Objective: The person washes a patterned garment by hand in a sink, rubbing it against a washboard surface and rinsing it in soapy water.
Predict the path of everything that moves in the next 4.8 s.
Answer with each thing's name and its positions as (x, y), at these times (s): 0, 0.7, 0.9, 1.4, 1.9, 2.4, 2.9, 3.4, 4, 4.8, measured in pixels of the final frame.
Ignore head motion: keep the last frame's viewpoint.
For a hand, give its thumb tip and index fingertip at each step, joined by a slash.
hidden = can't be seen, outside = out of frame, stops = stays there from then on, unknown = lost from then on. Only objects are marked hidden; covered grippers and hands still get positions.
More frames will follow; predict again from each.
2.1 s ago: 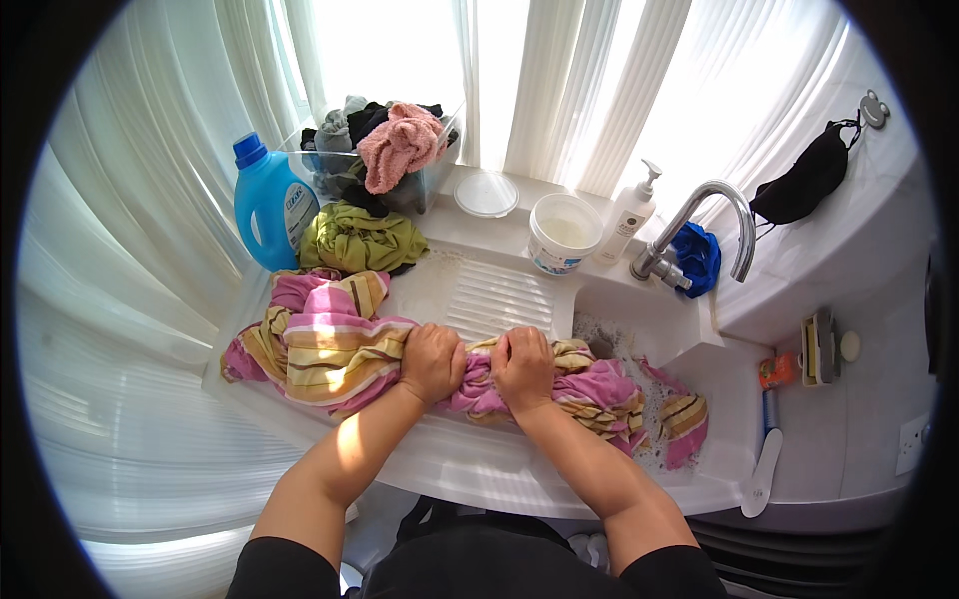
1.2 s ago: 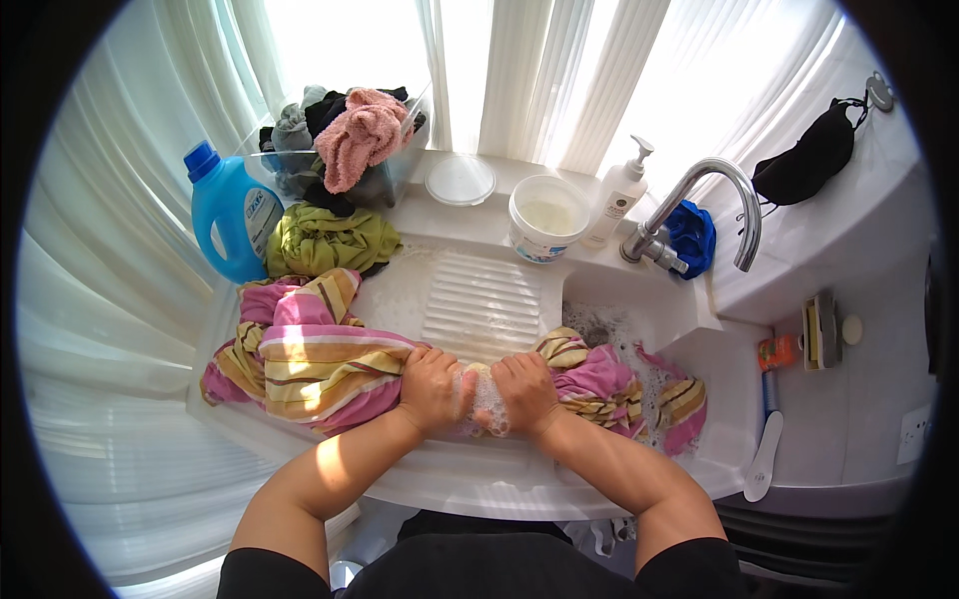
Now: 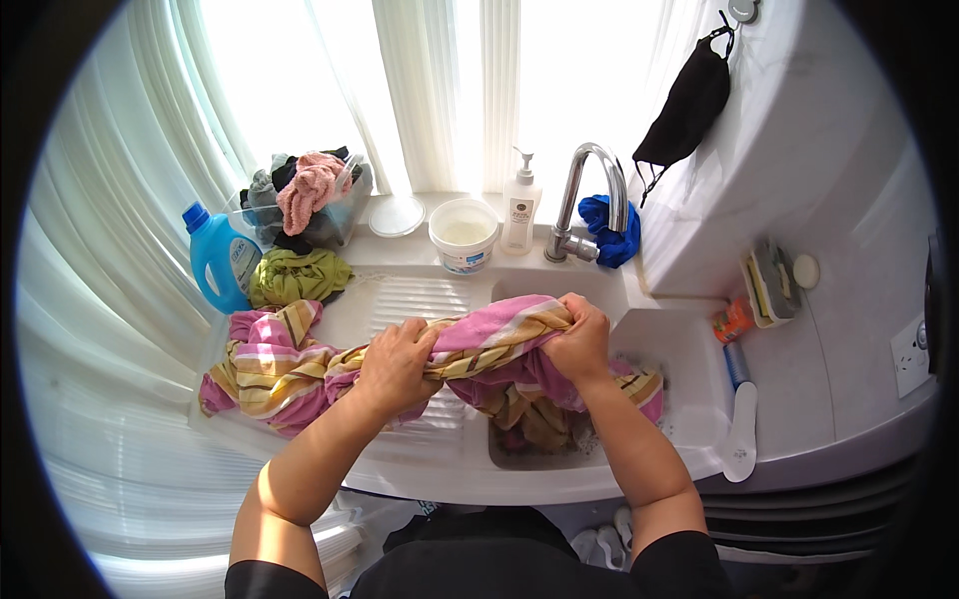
pink and yellow striped garment: (435, 359) (390, 348) (382, 349) (384, 375) (395, 378) (400, 375) (403, 368) (398, 381) (424, 374) (436, 382)
left hand: (432, 377)/(437, 330) (357, 327)/(355, 307) (386, 295)/(373, 269) (434, 430)/(413, 365) (435, 378)/(423, 342) (441, 352)/(413, 337) (454, 318)/(429, 329) (465, 398)/(447, 369) (449, 337)/(433, 334) (531, 409)/(536, 354)
right hand: (537, 323)/(549, 317) (404, 319)/(431, 313) (404, 297)/(428, 287) (413, 435)/(432, 366) (426, 425)/(445, 362) (426, 378)/(440, 333) (439, 355)/(456, 333) (440, 427)/(458, 381) (462, 351)/(471, 323) (554, 393)/(561, 389)

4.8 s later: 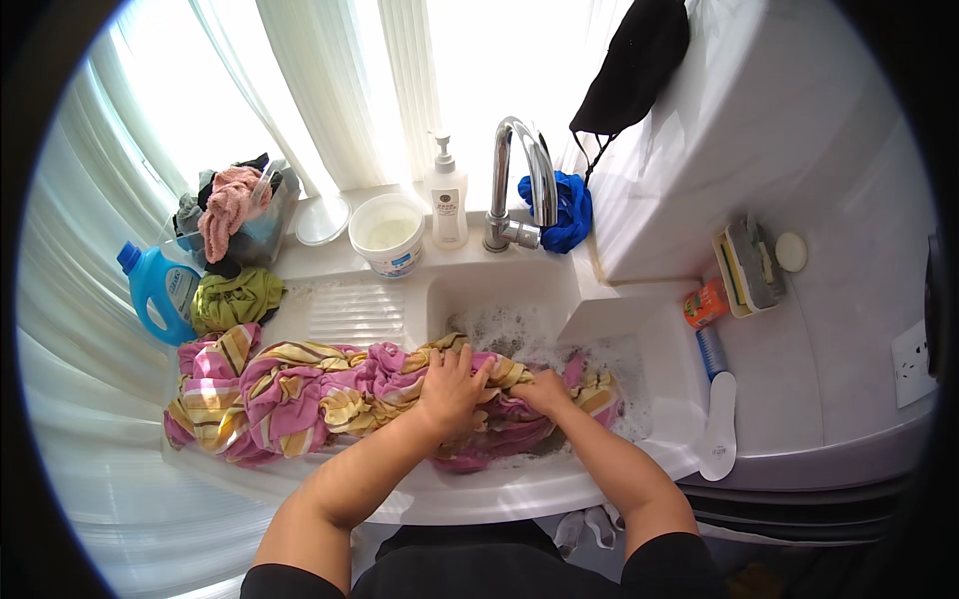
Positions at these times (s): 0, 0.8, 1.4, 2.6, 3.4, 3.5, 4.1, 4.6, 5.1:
pink and yellow striped garment: (382, 392) (306, 369) (285, 379) (283, 377) (289, 382) (289, 382) (323, 381) (324, 388) (322, 392)
left hand: (482, 414)/(482, 355) (245, 392)/(229, 361) (370, 331)/(339, 301) (374, 316)/(356, 311) (377, 350)/(356, 332) (384, 367)/(366, 336) (488, 393)/(485, 374) (477, 407)/(474, 397) (483, 398)/(479, 390)
right hand: (509, 392)/(518, 385) (386, 288)/(376, 255) (374, 337)/(388, 293) (361, 358)/(376, 327) (373, 379)/(378, 335) (396, 382)/(401, 344) (499, 387)/(500, 385) (502, 391)/(503, 390) (499, 385)/(497, 384)

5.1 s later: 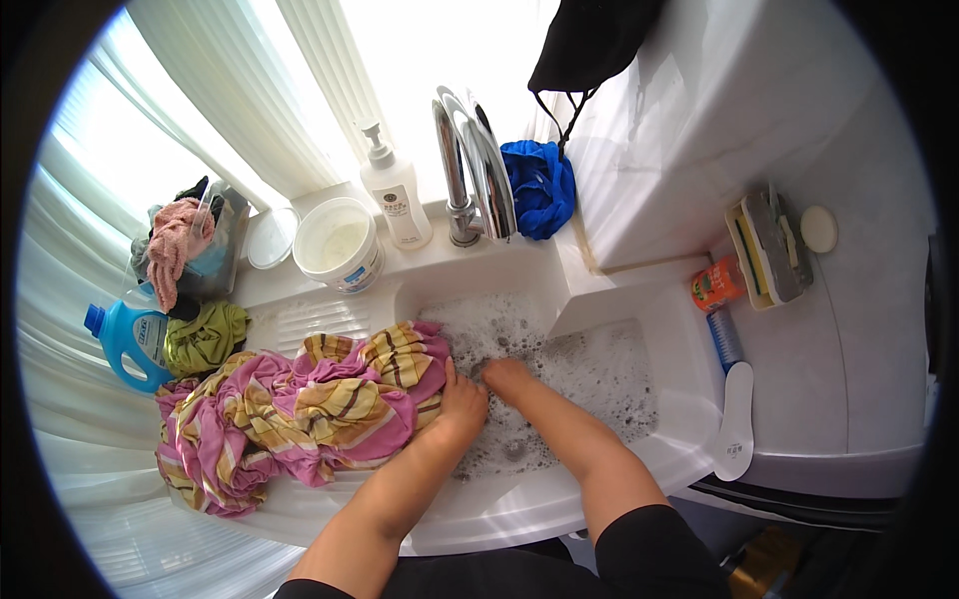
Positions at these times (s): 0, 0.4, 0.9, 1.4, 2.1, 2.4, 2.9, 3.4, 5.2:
pink and yellow striped garment: (307, 415) (309, 416) (289, 413) (250, 435) (248, 416) (247, 438) (242, 435) (256, 416) (258, 406)
left hand: (477, 399)/(471, 390) (482, 403)/(479, 393) (376, 355)/(346, 328) (294, 411)/(276, 360) (329, 367)/(315, 338) (327, 452)/(310, 424) (328, 469)/(314, 459) (324, 351)/(317, 333) (330, 318)/(318, 314)
right hand: (493, 382)/(491, 380) (531, 389)/(529, 377) (434, 344)/(448, 334) (320, 372)/(337, 328) (322, 343)/(344, 332) (325, 446)/(319, 415) (327, 476)/(331, 447) (348, 327)/(357, 322) (345, 313)/(353, 304)

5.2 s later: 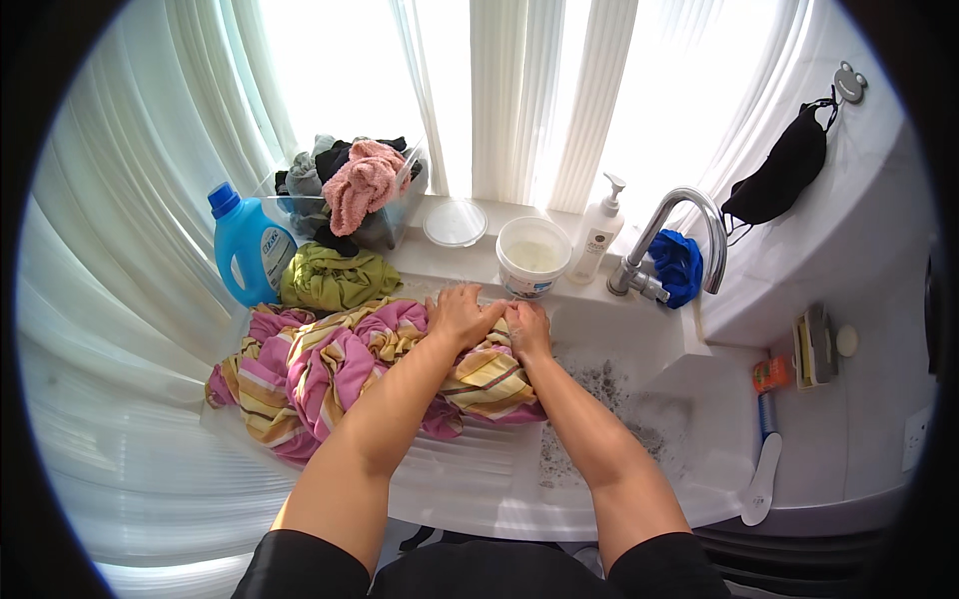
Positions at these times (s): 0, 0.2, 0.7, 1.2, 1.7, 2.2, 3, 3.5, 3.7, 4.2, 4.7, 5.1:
pink and yellow striped garment: (375, 367) (375, 382) (373, 373) (363, 371) (371, 365) (369, 373) (360, 351) (365, 351) (358, 354) (362, 351) (370, 371) (373, 365)
left hand: (492, 314)/(473, 307) (498, 418)/(483, 373) (497, 364)/(472, 351) (487, 316)/(478, 308) (488, 304)/(475, 311) (487, 372)/(467, 373) (498, 298)/(472, 318) (496, 313)/(481, 323) (498, 321)/(475, 326) (503, 307)/(476, 316) (491, 421)/(468, 393) (498, 375)/(483, 369)
right hand: (501, 314)/(505, 310) (490, 433)/(498, 382) (493, 372)/(507, 324) (487, 324)/(502, 306) (489, 322)/(494, 305) (495, 364)/(497, 346) (491, 310)/(489, 322) (477, 358)/(493, 326) (470, 364)/(476, 333) (471, 349)/(485, 318) (458, 422)/(480, 383) (466, 406)/(487, 366)

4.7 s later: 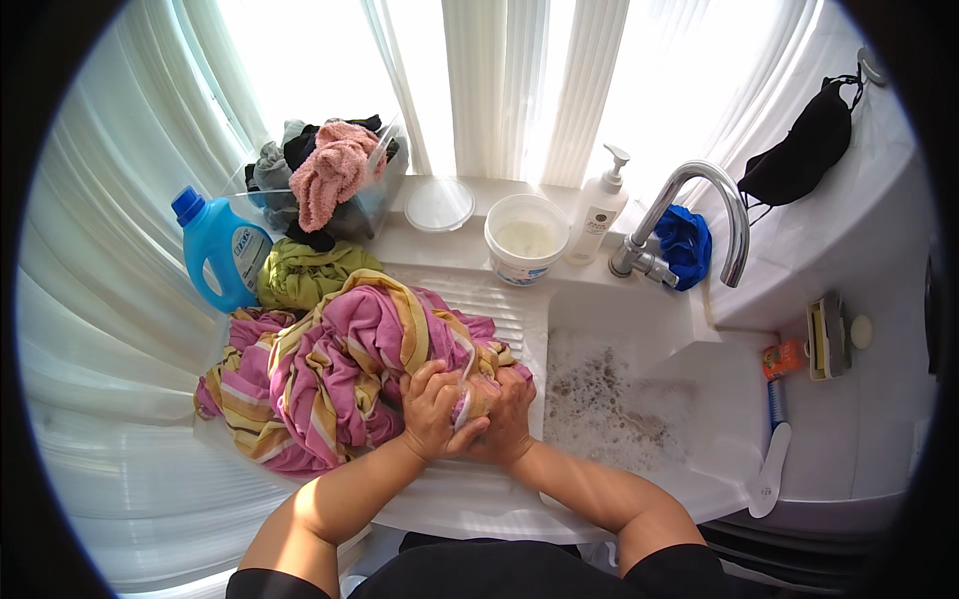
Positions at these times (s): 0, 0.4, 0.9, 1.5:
pink and yellow striped garment: (357, 371) (360, 365) (354, 370) (378, 370)
left hand: (490, 420)/(464, 390) (496, 370)/(479, 364) (500, 361)/(470, 348) (496, 419)/(478, 330)
right hand: (455, 421)/(476, 380) (463, 402)/(483, 360) (451, 398)/(483, 354) (564, 353)/(544, 352)

